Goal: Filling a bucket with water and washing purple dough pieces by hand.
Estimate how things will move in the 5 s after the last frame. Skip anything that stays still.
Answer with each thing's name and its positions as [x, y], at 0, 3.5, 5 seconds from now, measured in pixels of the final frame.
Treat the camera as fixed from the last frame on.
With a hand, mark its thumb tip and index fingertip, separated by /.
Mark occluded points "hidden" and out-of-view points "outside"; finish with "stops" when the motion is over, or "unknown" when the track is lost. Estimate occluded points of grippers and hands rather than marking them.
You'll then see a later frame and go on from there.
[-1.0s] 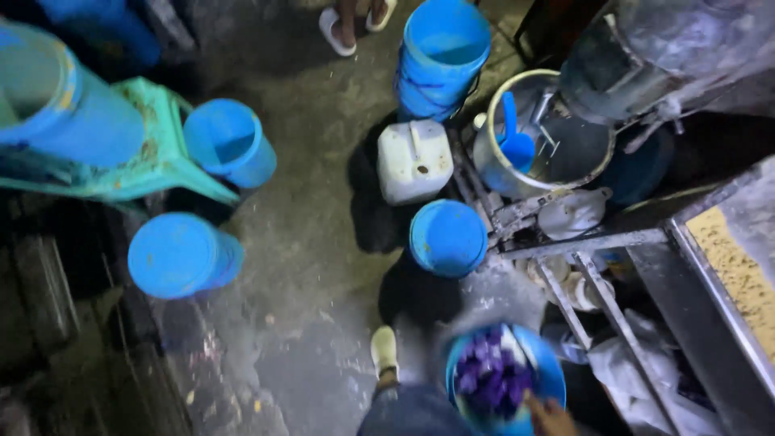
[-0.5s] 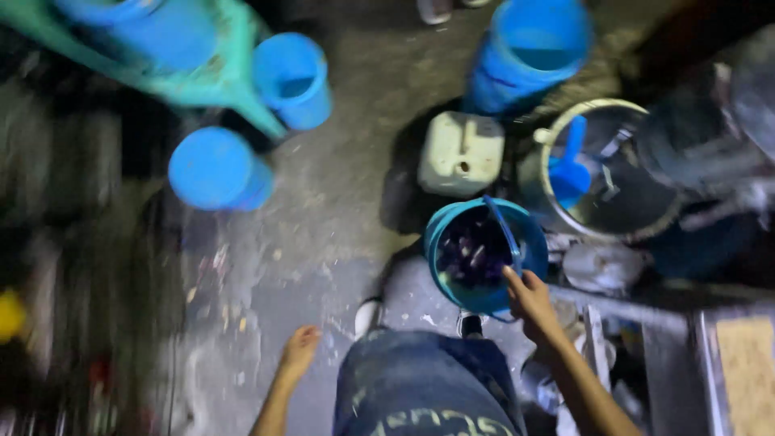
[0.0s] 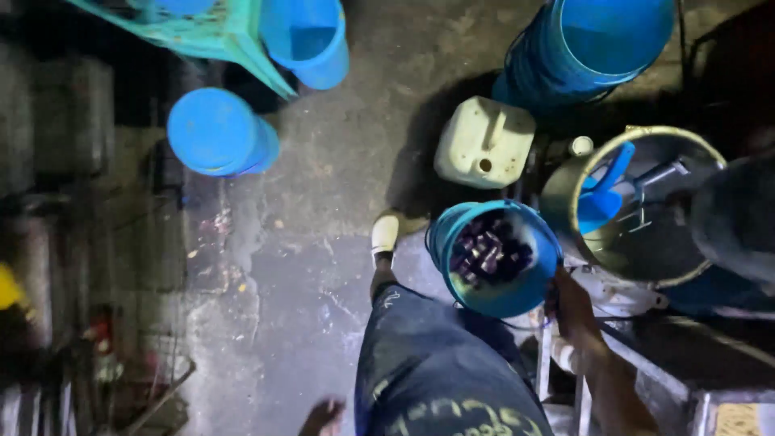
blue bucket with dark blue handle: [500, 258] [514, 237] [514, 237]
blue plastic water dipper: [597, 206] [555, 232] outside
purple dough pieces: [489, 251] [593, 166] [593, 166]
right hand: [558, 266]/[551, 284] [552, 178]/[556, 187] outside

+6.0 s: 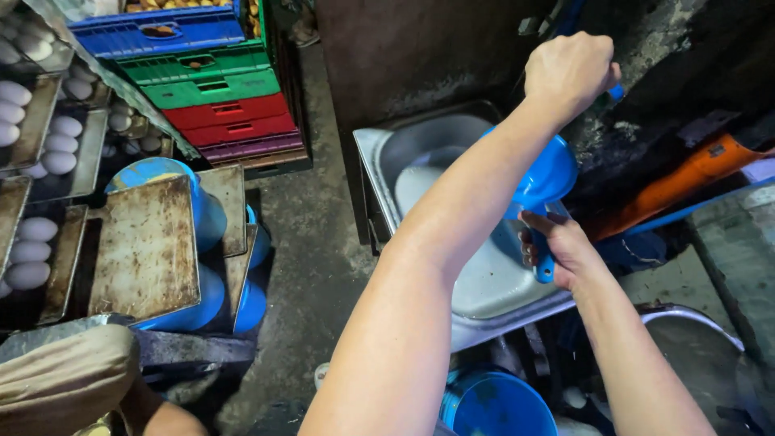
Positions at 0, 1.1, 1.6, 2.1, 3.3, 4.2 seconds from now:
blue plastic water dipper: [541, 172] [516, 172] [520, 181] [514, 180] [499, 188] [497, 190]
left hand: [608, 68]/[593, 77] [623, 59]/[606, 73] [572, 101]/[552, 56] [473, 257]/[477, 250] [478, 270]/[481, 268] [478, 272]/[481, 272]
right hand: [519, 215]/[527, 217] [511, 224]/[522, 231] [511, 225]/[525, 226] [503, 229]/[519, 230] [495, 241]/[505, 240] [494, 244]/[503, 244]

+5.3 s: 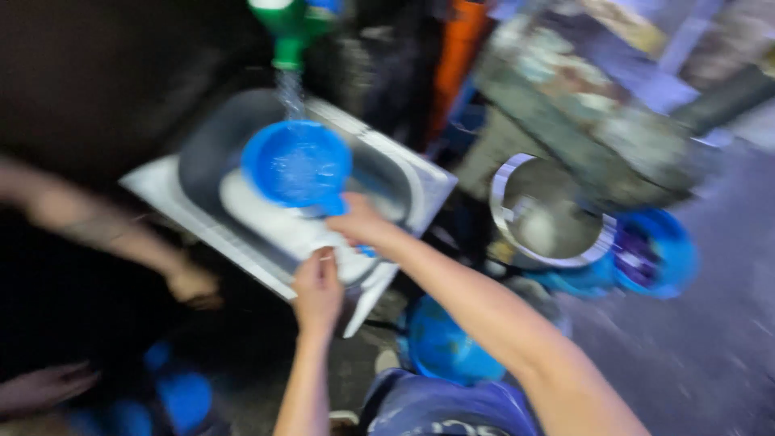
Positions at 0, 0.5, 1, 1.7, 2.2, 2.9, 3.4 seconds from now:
blue plastic water dipper: [297, 166] [295, 165] [301, 160] [304, 161] [304, 163] [316, 151] [312, 154]
left hand: [327, 252]/[330, 248] [330, 250]/[333, 247] [315, 256]/[315, 255] [326, 262]/[326, 254] [334, 252]/[336, 250] [316, 255]/[315, 254] [249, 160]/[253, 159]
right hand: [325, 222]/[336, 200] [329, 223]/[343, 199] [325, 223]/[326, 209] [334, 221]/[334, 216] [335, 221]/[343, 208] [325, 215]/[331, 203] [338, 216]/[346, 211]

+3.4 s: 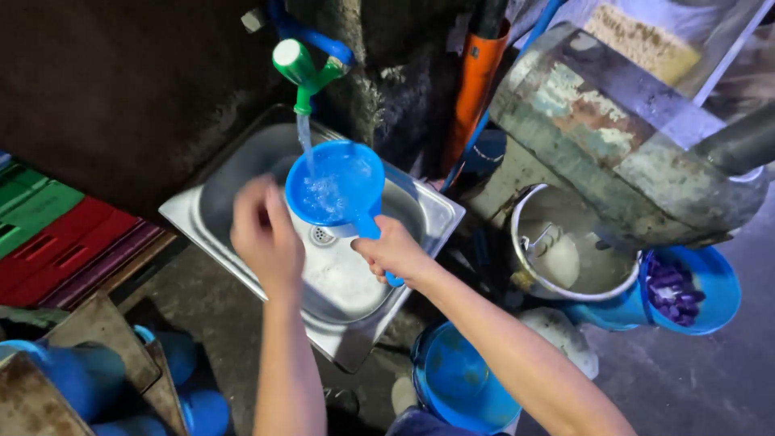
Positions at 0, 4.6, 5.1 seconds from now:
blue plastic water dipper: [335, 187] [365, 260] [365, 260]
left hand: [275, 194]/[279, 193] [670, 348]/[680, 323] [503, 434]/[497, 431]
right hand: [357, 246]/[365, 242] [613, 420]/[598, 419] unknown

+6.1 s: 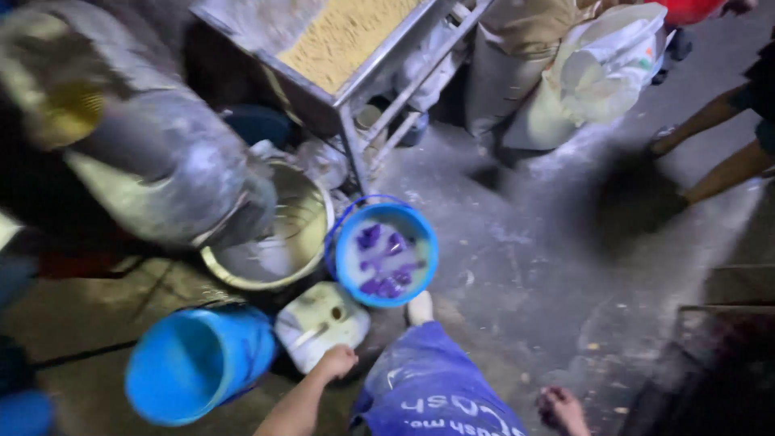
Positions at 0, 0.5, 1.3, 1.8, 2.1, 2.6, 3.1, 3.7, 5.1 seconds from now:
purple dough pieces: [386, 260] [386, 260] [386, 260] [394, 238] [404, 235] [392, 235] [406, 232] [401, 238] [407, 231]
left hand: [358, 358]/[354, 368] [409, 275]/[405, 294] [445, 310]/[440, 314] [392, 255]/[392, 274] [383, 263]/[397, 271] [388, 243]/[374, 245] [380, 241]/[389, 251] [385, 251]/[378, 261] [380, 241]/[386, 240]
right hand: [543, 385]/[544, 387] [578, 276]/[578, 279] outside [381, 230]/[367, 224] [370, 217]/[377, 217] [407, 230]/[380, 230] [391, 216]/[400, 215] [389, 230]/[376, 223] [375, 222]/[372, 227]

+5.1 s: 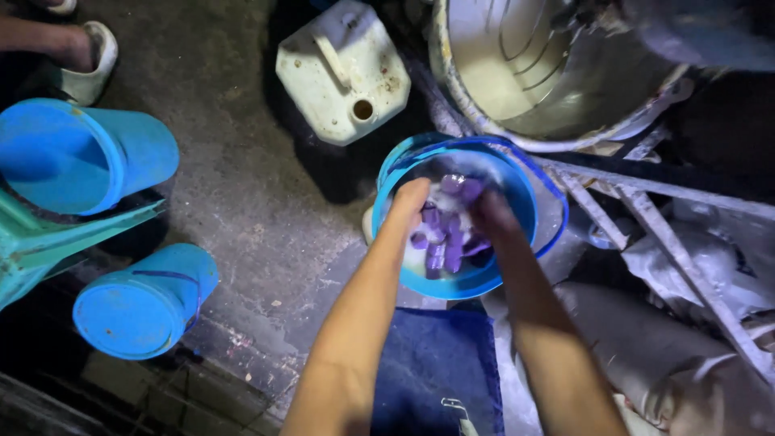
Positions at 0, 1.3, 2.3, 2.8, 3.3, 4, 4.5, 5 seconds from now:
purple dough pieces: [447, 226] [446, 207] [450, 206] [449, 217] [451, 206] [444, 214] [452, 222] [457, 211]
left hand: [438, 186]/[437, 189] [440, 228]/[431, 191] [454, 211]/[441, 189] [441, 197]/[439, 205] [450, 212]/[440, 213] [424, 181]/[420, 183] [455, 184]/[433, 177] [452, 183]/[434, 178]
right hand: [468, 176]/[459, 168] [445, 217]/[458, 183] [449, 211]/[454, 197] [465, 209]/[469, 204] [445, 223]/[442, 198] [441, 198]/[434, 170] [450, 202]/[452, 189] [451, 194]/[457, 171]

